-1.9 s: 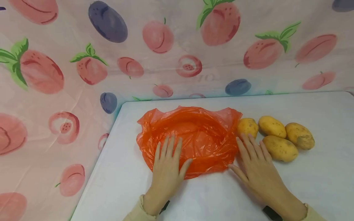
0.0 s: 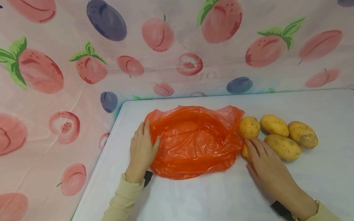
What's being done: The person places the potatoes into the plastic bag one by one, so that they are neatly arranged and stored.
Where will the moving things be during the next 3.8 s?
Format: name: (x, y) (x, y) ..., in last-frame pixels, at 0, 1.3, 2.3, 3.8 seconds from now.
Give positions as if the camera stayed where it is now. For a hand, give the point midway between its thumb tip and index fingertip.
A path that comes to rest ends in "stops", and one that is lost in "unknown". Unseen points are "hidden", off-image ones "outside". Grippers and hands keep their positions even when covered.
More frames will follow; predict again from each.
small yellow potato: (249, 151) (250, 149) (257, 139) (236, 124)
right hand: (247, 153) (247, 150) (254, 140) (233, 125)

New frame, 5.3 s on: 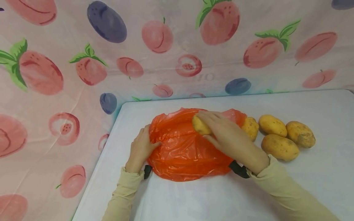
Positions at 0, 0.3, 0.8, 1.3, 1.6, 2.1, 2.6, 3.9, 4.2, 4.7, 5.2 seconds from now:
small yellow potato: (203, 125) (198, 125) (190, 125) (187, 126) (186, 126) (186, 126) (187, 126) (187, 129) stops
right hand: (201, 127) (196, 128) (187, 127) (184, 130) (182, 129) (182, 127) (181, 126) (186, 128) (189, 128) (196, 129) (204, 129)

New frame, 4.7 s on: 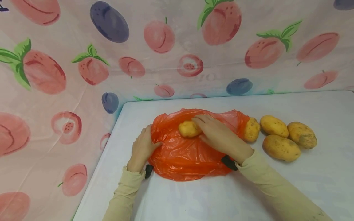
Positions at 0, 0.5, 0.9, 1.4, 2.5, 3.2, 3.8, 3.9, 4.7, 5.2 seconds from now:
right hand: (197, 129) (205, 129) (212, 129) (224, 131) (253, 134) (262, 140) (264, 145) stops

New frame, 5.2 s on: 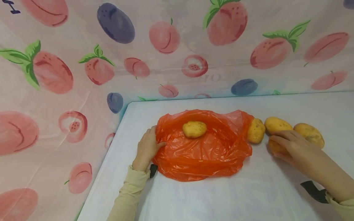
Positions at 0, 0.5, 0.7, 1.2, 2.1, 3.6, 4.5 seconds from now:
large oval yellow potato: (285, 147) (281, 145) (279, 143) (269, 136) (257, 126) (218, 127) (197, 133)
right hand: (270, 149) (268, 146) (266, 144) (260, 138) (246, 127) (207, 130) (189, 137)

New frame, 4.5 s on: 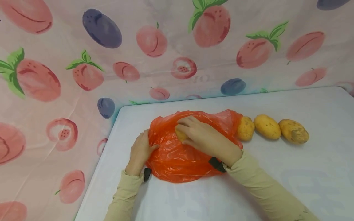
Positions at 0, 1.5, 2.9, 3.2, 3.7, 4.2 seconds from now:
large oval yellow potato: (187, 133) (171, 139) stops
right hand: (180, 138) (163, 143) (163, 140) (164, 140) (166, 141) (175, 140)

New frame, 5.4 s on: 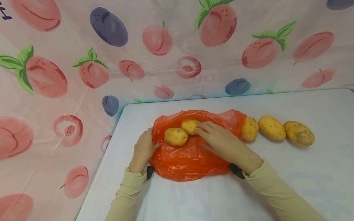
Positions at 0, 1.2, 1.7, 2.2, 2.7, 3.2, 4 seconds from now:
right hand: (199, 140) (219, 141) (229, 143) (237, 140) (243, 132) (247, 132) (244, 131)

